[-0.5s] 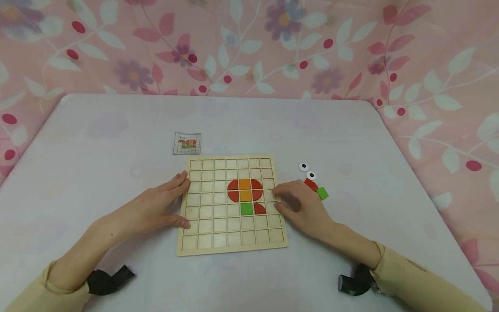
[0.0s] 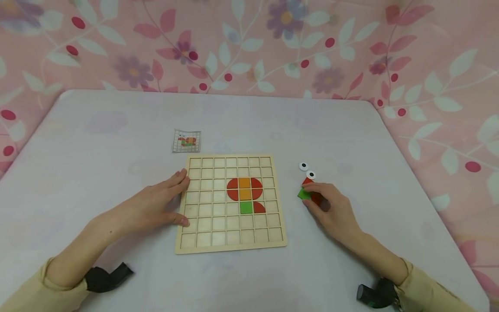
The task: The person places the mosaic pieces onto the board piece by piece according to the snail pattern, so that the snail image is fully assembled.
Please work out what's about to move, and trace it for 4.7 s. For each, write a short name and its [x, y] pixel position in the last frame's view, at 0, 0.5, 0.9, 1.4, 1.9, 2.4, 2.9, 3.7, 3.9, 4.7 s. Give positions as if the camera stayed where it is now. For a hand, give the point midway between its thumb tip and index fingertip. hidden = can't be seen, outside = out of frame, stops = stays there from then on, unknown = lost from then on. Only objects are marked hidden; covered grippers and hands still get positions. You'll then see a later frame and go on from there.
green square tile: [304, 194] [296, 194] [262, 205] [233, 209] stops
red quarter-circle tile: [307, 181] [307, 181] [307, 181] [307, 181] [307, 181] [307, 185] [297, 186] [221, 211] stops
right hand: [303, 199] [296, 196] [260, 206] [231, 214] [240, 209] [299, 189] [297, 190] [221, 222] [217, 220] [251, 205]

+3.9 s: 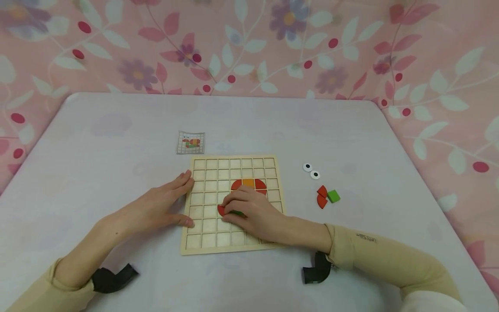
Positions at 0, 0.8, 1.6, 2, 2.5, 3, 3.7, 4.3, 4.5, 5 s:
green square tile: [334, 196] [334, 196] [333, 196] [304, 197] [245, 199] [225, 197] stops
red quarter-circle tile: [322, 192] [322, 192] [322, 192] [322, 192] [322, 192] [322, 192] [322, 192] [319, 191] [316, 191] [290, 191]
right hand: [221, 221] [255, 206] [330, 200] [301, 202] [244, 204] [225, 202] [237, 197] [315, 194] [312, 194] [285, 195]

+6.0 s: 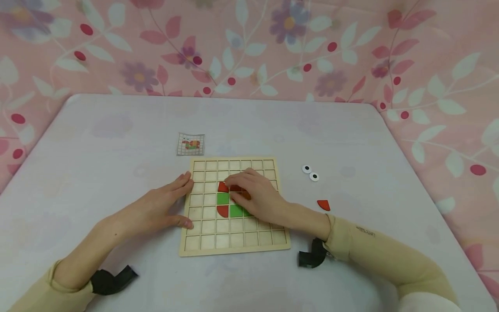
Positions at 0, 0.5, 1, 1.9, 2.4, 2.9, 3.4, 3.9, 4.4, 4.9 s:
red quarter-circle tile: [324, 205] [324, 205] [324, 205] [323, 203] [281, 200] [249, 194] [232, 199] [213, 188] stops
right hand: [225, 192] [221, 189] [238, 193] [317, 206] [274, 203] [242, 196] [230, 202] [212, 193] [216, 191] [279, 171]

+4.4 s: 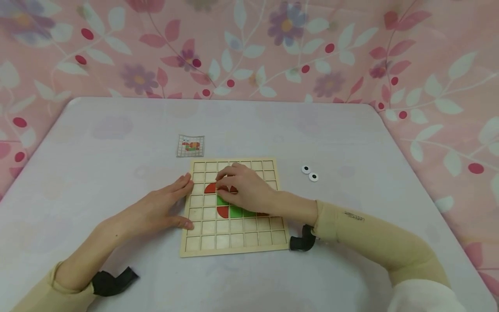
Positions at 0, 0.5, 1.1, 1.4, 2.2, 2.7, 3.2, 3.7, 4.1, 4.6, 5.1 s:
round white eye piece: [306, 169] [306, 170] [305, 171] [292, 174] [226, 175] stops
round white eye piece: [313, 177] [313, 177] [313, 177] [313, 177] [313, 177] [313, 177] [313, 177] [314, 176] [315, 176] [304, 179] [259, 173]
right hand: [216, 192] [278, 171] [300, 173] [287, 176] [218, 180] [219, 181] [221, 178] [274, 176] [307, 179] [301, 177] [253, 173]

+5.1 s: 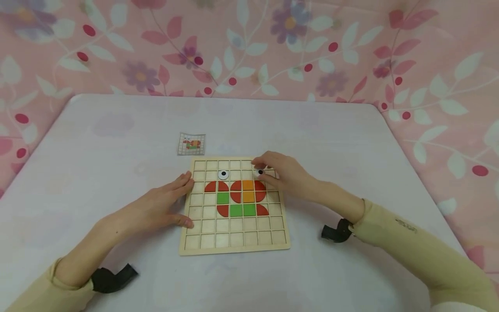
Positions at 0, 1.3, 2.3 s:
round white eye piece: [260, 172] [211, 175] [210, 176]
right hand: [254, 173] [211, 181] [237, 187]

